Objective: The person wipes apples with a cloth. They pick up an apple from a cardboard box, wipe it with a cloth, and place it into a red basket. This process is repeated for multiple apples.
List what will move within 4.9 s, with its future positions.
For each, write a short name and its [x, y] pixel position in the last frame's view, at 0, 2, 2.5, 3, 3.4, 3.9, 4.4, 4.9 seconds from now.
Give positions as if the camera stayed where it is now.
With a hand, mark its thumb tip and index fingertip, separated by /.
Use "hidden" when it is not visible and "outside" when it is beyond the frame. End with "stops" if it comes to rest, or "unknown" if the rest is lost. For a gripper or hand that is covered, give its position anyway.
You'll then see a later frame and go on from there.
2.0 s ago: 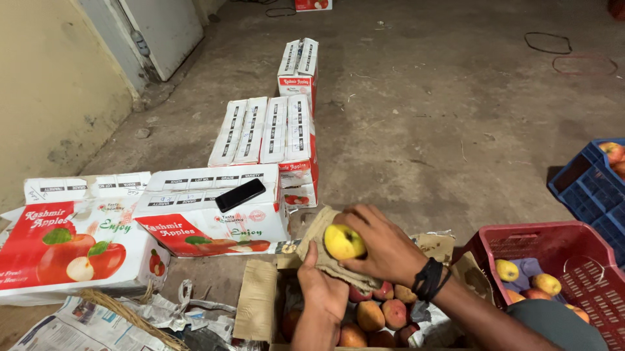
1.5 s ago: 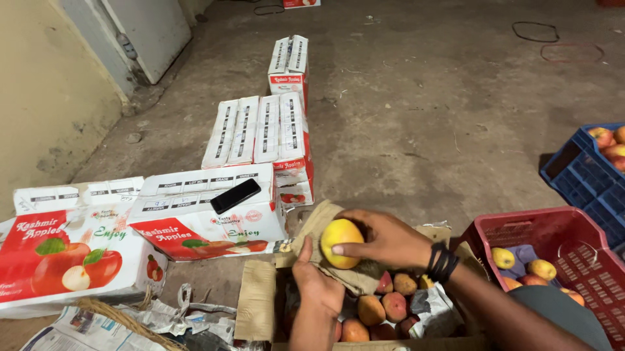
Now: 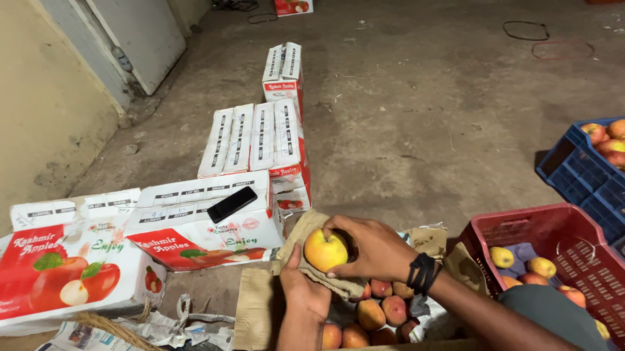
beige wiping cloth: [311, 239] [300, 251] [286, 231] [296, 227] [303, 224] [336, 220] [329, 221] [321, 218]
pink and yellow apple: hidden [326, 290] [326, 290] [328, 298] [330, 304] [357, 227] [351, 230] [343, 235]
left hand: [296, 245]/[315, 233] [263, 249]/[280, 233] [248, 243]/[262, 219] [254, 238]/[269, 216] [274, 227]/[280, 213] [314, 226]/[335, 209] [312, 227]/[335, 207] [305, 230]/[334, 211]

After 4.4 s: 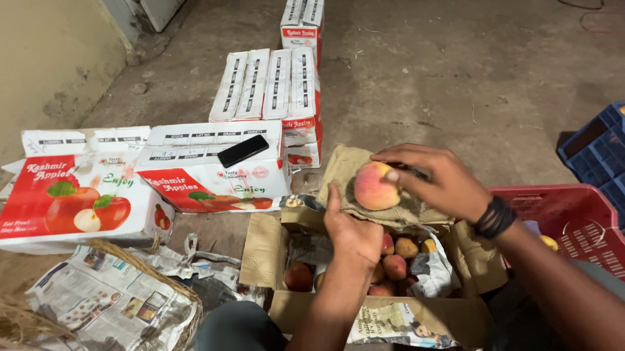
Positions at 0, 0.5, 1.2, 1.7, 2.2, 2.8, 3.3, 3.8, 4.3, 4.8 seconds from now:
beige wiping cloth: [350, 177] [342, 172] [345, 184] [346, 189] [347, 192] [341, 191] [338, 185] [340, 184] [358, 191] [365, 199]
pink and yellow apple: [377, 186] [369, 190] [368, 175] [370, 178] [364, 182] [360, 182] [363, 186] [362, 169] [375, 158] [372, 170]
left hand: [332, 182]/[357, 164] [324, 183]/[356, 168] [319, 178]/[349, 162] [326, 182]/[352, 164] [323, 185]/[348, 168] [324, 187]/[348, 170] [321, 188]/[342, 173] [323, 180]/[347, 168] [330, 181]/[355, 169] [334, 181]/[360, 173]
right hand: [388, 179]/[377, 153] [379, 182]/[373, 158] [373, 185]/[377, 142] [370, 193]/[374, 146] [367, 186]/[367, 156] [356, 203]/[364, 156] [354, 206]/[364, 153] [349, 199]/[372, 149] [362, 190]/[375, 137] [367, 200]/[375, 148]

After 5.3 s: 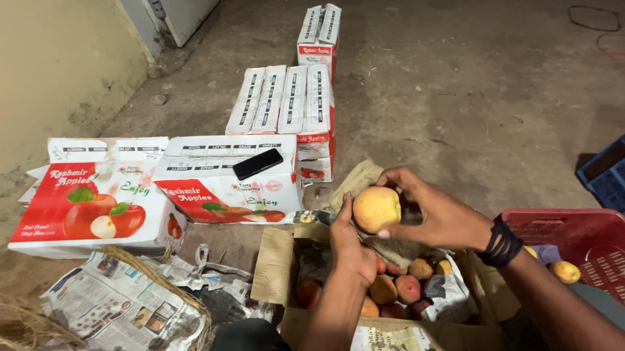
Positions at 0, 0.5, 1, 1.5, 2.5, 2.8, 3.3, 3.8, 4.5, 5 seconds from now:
beige wiping cloth: [363, 190] [369, 224] [387, 228] [388, 229] [376, 221] [365, 196] [369, 225] [365, 218] [363, 223] [362, 225]
pink and yellow apple: [377, 210] [384, 214] [382, 184] [382, 198] [382, 199] [383, 223] [381, 201] [384, 192] [385, 204] [380, 202]
left hand: [344, 197]/[373, 193] [347, 201]/[375, 199] [349, 204]/[376, 201] [347, 201]/[373, 194] [342, 200]/[368, 194] [341, 201]/[366, 195] [339, 200]/[367, 193] [335, 196]/[359, 187] [337, 201]/[358, 193] [338, 203]/[358, 195]
right hand: [380, 228]/[376, 179] [391, 233]/[377, 180] [386, 220]/[374, 172] [381, 233]/[368, 175] [382, 230]/[372, 181] [384, 242]/[369, 192] [379, 228]/[371, 179] [373, 225]/[384, 168] [379, 236]/[373, 184] [374, 224]/[373, 178]

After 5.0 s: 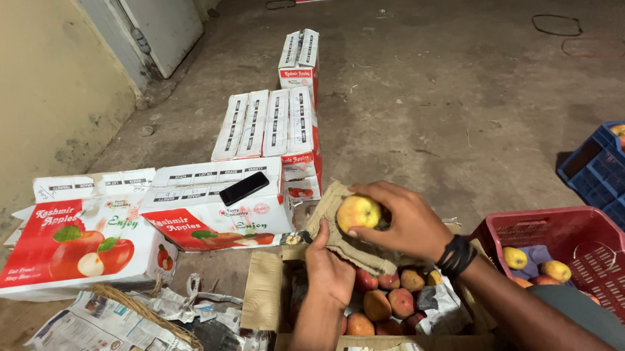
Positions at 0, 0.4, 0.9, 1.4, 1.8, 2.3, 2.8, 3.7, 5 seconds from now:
beige wiping cloth: [347, 239] [352, 244] [361, 261] [348, 260] [350, 258] [350, 253] [353, 267] [341, 247] [345, 253]
pink and yellow apple: [358, 215] [357, 215] [359, 237] [350, 238] [346, 229] [353, 224] [347, 237] [350, 225] [357, 240]
left hand: [322, 219]/[341, 210] [327, 222]/[348, 214] [329, 226]/[353, 217] [323, 227]/[346, 218] [320, 226]/[342, 216] [323, 229]/[344, 220] [323, 233]/[345, 222] [319, 226]/[335, 216] [325, 228]/[345, 222]
right hand: [354, 237]/[350, 193] [366, 247]/[347, 198] [367, 259]/[345, 209] [357, 259]/[342, 209] [352, 254]/[340, 202] [356, 257]/[340, 209] [353, 262]/[332, 205] [355, 249]/[344, 192] [364, 258]/[352, 214]

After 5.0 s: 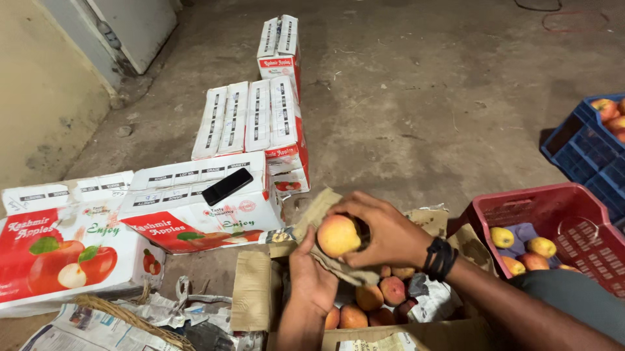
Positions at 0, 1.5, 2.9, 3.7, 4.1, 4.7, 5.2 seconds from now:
beige wiping cloth: [330, 249] [292, 227] [288, 230] [296, 208] [285, 213] [310, 208] [331, 218]
large red apple: hidden [290, 312] hidden [361, 206] [288, 200] [328, 212] [352, 228]
left hand: [308, 225]/[328, 217] [254, 219]/[269, 207] [253, 216]/[267, 207] [256, 203]/[274, 187] [252, 204]/[275, 184] [287, 204]/[309, 188] [310, 211]/[333, 200]

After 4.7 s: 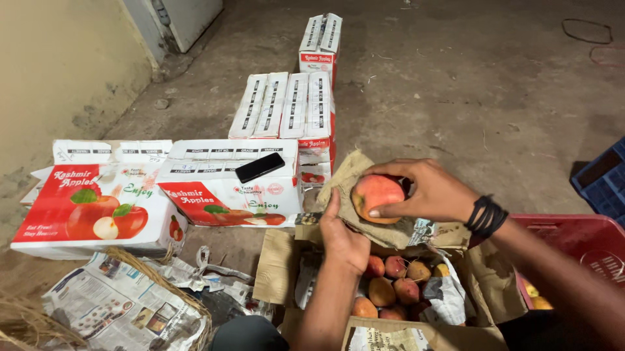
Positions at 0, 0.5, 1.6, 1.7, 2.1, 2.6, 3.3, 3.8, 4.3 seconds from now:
beige wiping cloth: [353, 195] [371, 208] [370, 223] [367, 227] [368, 229] [359, 229] [355, 226] [363, 222] [362, 211]
large red apple: [379, 199] [399, 218] [377, 205] [374, 203] [375, 207] [371, 209] [369, 202] [374, 195] [372, 188]
left hand: [333, 187]/[355, 175] [352, 198]/[375, 191] [338, 204]/[363, 193] [338, 207]/[361, 194] [337, 210]/[360, 195] [332, 212]/[351, 199] [329, 208]/[348, 196] [337, 205]/[357, 190] [335, 199]/[358, 183]
right hand: [376, 215]/[368, 168] [393, 232]/[382, 194] [381, 214]/[371, 179] [379, 209]/[372, 172] [375, 219]/[368, 176] [372, 225]/[369, 183] [370, 227]/[372, 178] [372, 216]/[370, 171] [377, 210]/[370, 169]

